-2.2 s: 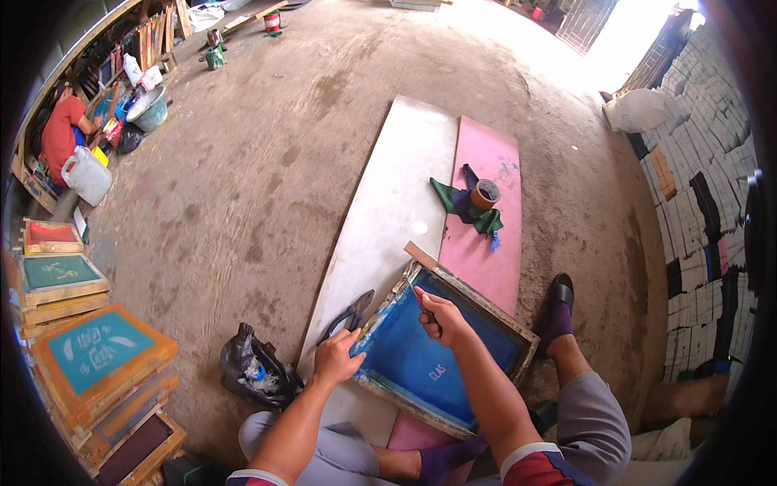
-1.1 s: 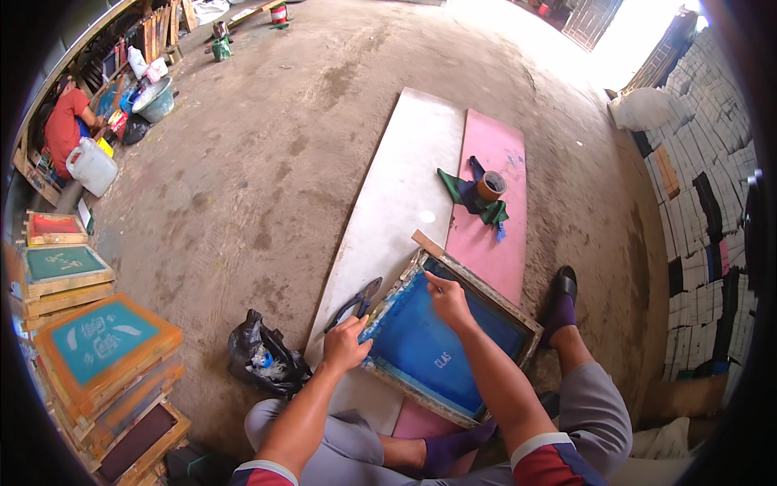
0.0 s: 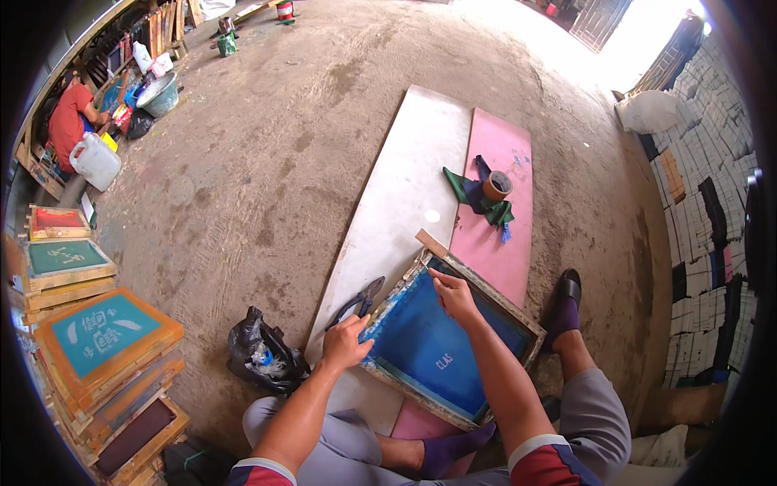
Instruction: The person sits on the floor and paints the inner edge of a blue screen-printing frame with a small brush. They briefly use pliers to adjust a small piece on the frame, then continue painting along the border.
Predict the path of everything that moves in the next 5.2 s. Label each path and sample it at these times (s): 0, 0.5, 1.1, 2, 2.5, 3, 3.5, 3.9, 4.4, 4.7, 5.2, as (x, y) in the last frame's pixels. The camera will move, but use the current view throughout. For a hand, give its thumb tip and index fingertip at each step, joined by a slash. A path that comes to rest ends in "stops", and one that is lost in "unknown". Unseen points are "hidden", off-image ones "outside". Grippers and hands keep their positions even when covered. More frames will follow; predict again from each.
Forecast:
thin red-handled tool: (431, 272) (434, 271) (433, 267) (436, 269) (438, 267) (435, 262) (436, 261) (436, 265) (437, 262) (430, 256) (491, 326)
right hand: (436, 280)/(432, 270) (439, 281)/(436, 269) (439, 278)/(436, 265) (440, 273)/(439, 257) (442, 277)/(442, 265) (439, 279)/(439, 266) (440, 273)/(438, 260) (440, 276)/(438, 264) (439, 272)/(437, 262) (435, 268)/(435, 253) (488, 339)/(495, 328)

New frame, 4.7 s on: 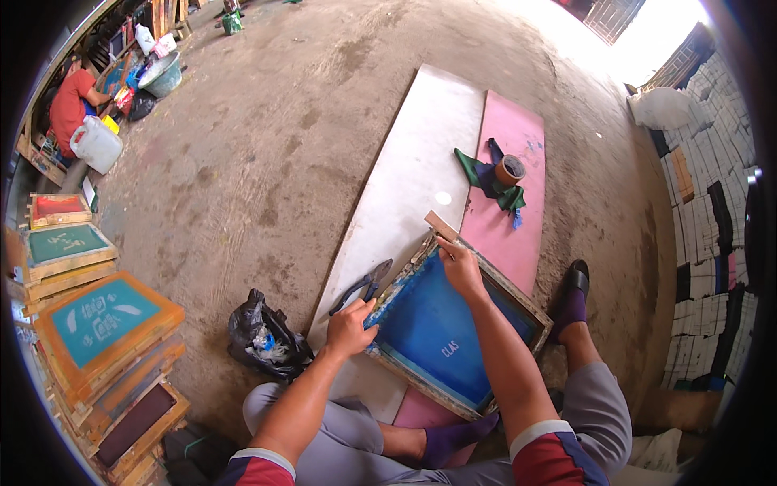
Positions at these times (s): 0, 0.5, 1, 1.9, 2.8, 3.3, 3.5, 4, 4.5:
wooden screen-printing frame with blue mesh: (453, 324) (454, 323) (440, 320) (431, 289) (429, 293) (417, 267) (409, 259) (420, 247) (430, 257)
thin red-handled tool: (438, 239) (497, 313) (513, 313) (480, 326) (486, 337) (493, 264) (485, 254) (487, 269) (455, 301)
dark pliers with blue-black handles: (368, 283) (368, 283) (368, 283) (329, 280) (309, 287) (291, 310) (300, 308) (330, 323) (370, 356)
left hand: (378, 325)/(375, 299) (374, 324)/(371, 299) (357, 334)/(346, 309) (337, 290)/(319, 280) (331, 286)/(310, 281) (311, 305)/(292, 303) (314, 306)/(299, 304) (340, 318)/(329, 319) (356, 340)/(368, 342)
right hand: (443, 252)/(443, 237) (494, 327)/(502, 316) (509, 325)/(515, 314) (473, 334)/(493, 326) (464, 340)/(497, 341) (478, 282)/(501, 256) (475, 273)/(490, 262) (478, 277)/(487, 274) (375, 374)/(378, 368)

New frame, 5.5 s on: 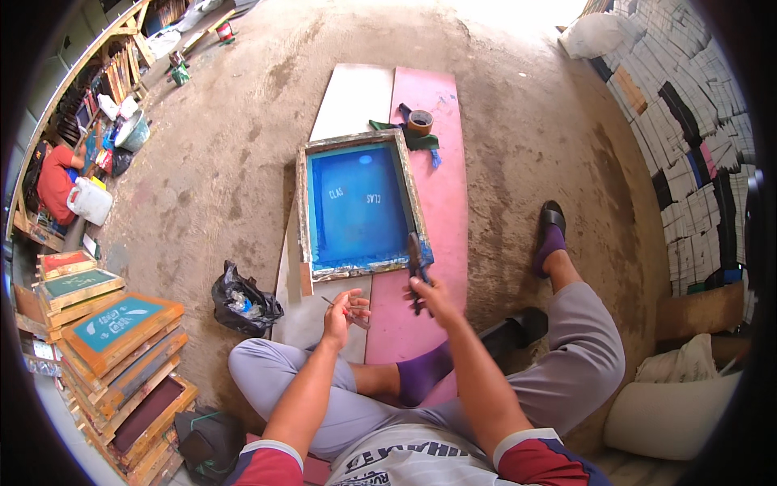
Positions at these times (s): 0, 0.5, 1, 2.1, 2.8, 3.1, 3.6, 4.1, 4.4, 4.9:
thin red-handled tool: (342, 310) (356, 315) (355, 313) (361, 314) (362, 317) (355, 312) (332, 302) (322, 305) (323, 302) (328, 301)
dark pliers with blue-black handles: (416, 267) (452, 268) (445, 275) (436, 284) (429, 289) (394, 313) (381, 320) (434, 281) stops
left hand: (344, 294)/(359, 290) (358, 299)/(372, 303) (358, 298)/(371, 302) (364, 300)/(377, 303) (368, 305)/(366, 302) (362, 295)/(366, 295) (349, 296)/(349, 302) (335, 307)/(335, 313) (337, 303)/(335, 311) (341, 302)/(339, 313)
right hand: (412, 280)/(407, 282) (454, 278)/(453, 274) (445, 281)/(445, 288) (430, 297)/(442, 287) (426, 289)/(420, 303) (392, 316)/(393, 328) (378, 326)/(382, 332) (428, 284)/(428, 292) (428, 281)/(430, 290) (430, 290)/(436, 293)

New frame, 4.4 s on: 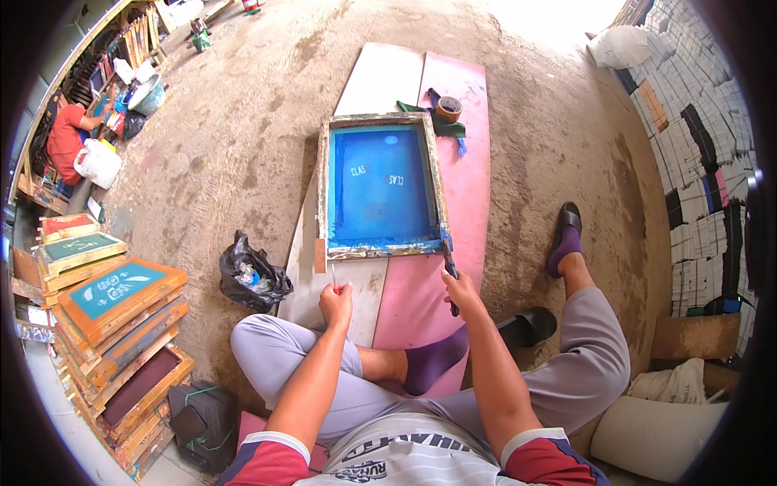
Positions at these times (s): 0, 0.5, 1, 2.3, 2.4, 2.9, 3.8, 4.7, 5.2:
thin red-handled tool: (334, 281) (340, 280) (344, 280) (340, 278) (338, 280) (345, 279) (337, 285) (348, 286) (355, 284)
dark pliers with blue-black handles: (449, 267) (448, 266) (385, 302) (438, 271) (436, 270) (438, 275) (374, 314) (421, 276) (423, 275)
left hand: (349, 283)/(346, 291) (353, 283)/(350, 294) (357, 277)/(363, 285) (356, 281)/(347, 292) (356, 281)/(347, 293) (360, 281)/(352, 292) (352, 280)/(349, 295) (362, 284)/(357, 296) (368, 284)/(361, 296)
right hand: (445, 270)/(445, 279) (445, 279)/(450, 283) (388, 313)/(396, 312) (428, 275)/(432, 275) (427, 275)/(432, 276) (431, 283)/(430, 278) (370, 326)/(371, 326) (412, 281)/(420, 270) (414, 287)/(414, 287)

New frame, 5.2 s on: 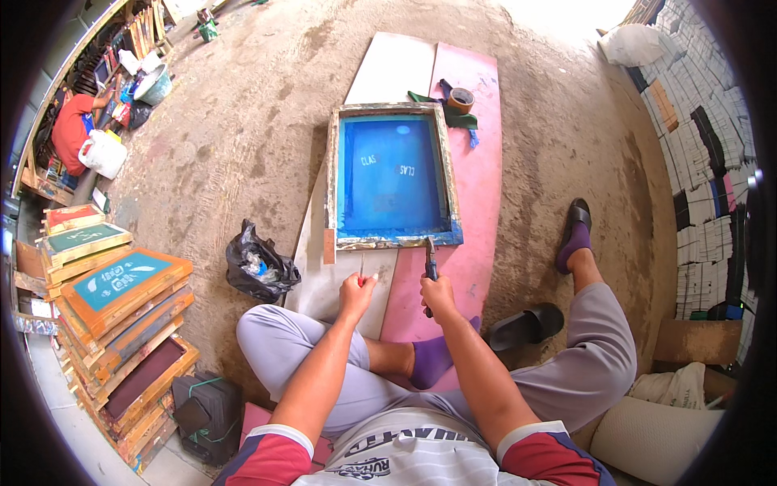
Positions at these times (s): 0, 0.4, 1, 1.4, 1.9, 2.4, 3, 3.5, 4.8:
thin red-handled tool: (362, 275) (359, 273) (359, 275) (361, 273) (342, 272) (351, 272) (363, 271) stops
dark pliers with blue-black handles: (431, 267) (429, 269) (426, 264) (432, 267) (379, 303) (419, 275) (425, 269) (427, 269) (438, 267)
left hand: (375, 275)/(368, 287) (373, 273)/(369, 284) (373, 274)/(369, 285) (374, 272)/(371, 281) (358, 270)/(359, 280) (364, 275)/(362, 274) (376, 275)/(374, 276) stops
right hand: (422, 279)/(421, 279) (422, 277)/(419, 277) (420, 277)/(436, 265) (422, 285)/(419, 274) (378, 316)/(378, 314) (408, 284)/(409, 284) (416, 272)/(417, 277) (417, 273)/(420, 271) (435, 272)/(436, 282)

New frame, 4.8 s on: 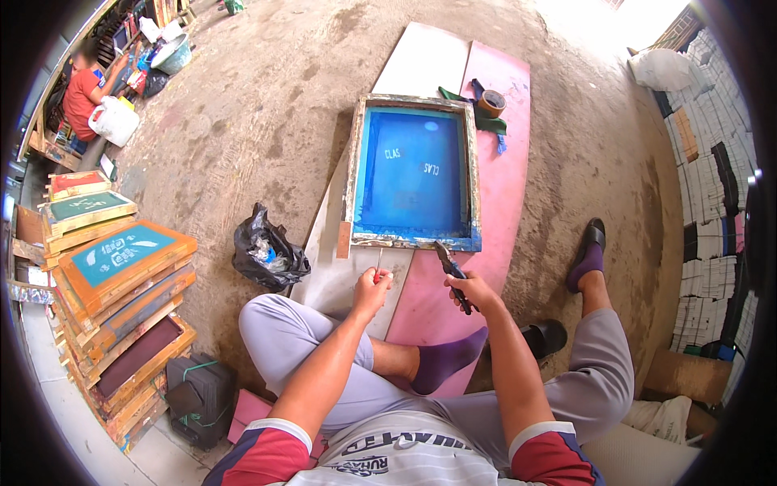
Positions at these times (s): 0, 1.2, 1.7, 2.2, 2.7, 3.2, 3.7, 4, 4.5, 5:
thin red-handled tool: (378, 271) (358, 268) (365, 269) (374, 270) (378, 270) (373, 271) (378, 273) (375, 270) (359, 267) (356, 271)
dark pliers with blue-black handles: (452, 271) (412, 289) (432, 272) (423, 271) (446, 272) (449, 271) (445, 269) (441, 264) (395, 295) (420, 283)
left hand: (390, 274)/(388, 276) (374, 272)/(368, 279) (380, 272)/(368, 283) (388, 273)/(377, 284) (390, 274)/(379, 285) (387, 275)/(376, 287) (391, 274)/(380, 286) (389, 272)/(380, 282) (373, 270)/(375, 275) (367, 278)/(359, 282)
right hand: (448, 276)/(447, 286) (409, 298)/(409, 293) (424, 276)/(425, 277) (411, 271)/(414, 273) (446, 280)/(443, 281) (453, 275)/(443, 281) (440, 276)/(445, 289) (444, 277)/(451, 279) (398, 307)/(411, 311) (414, 288)/(413, 291)

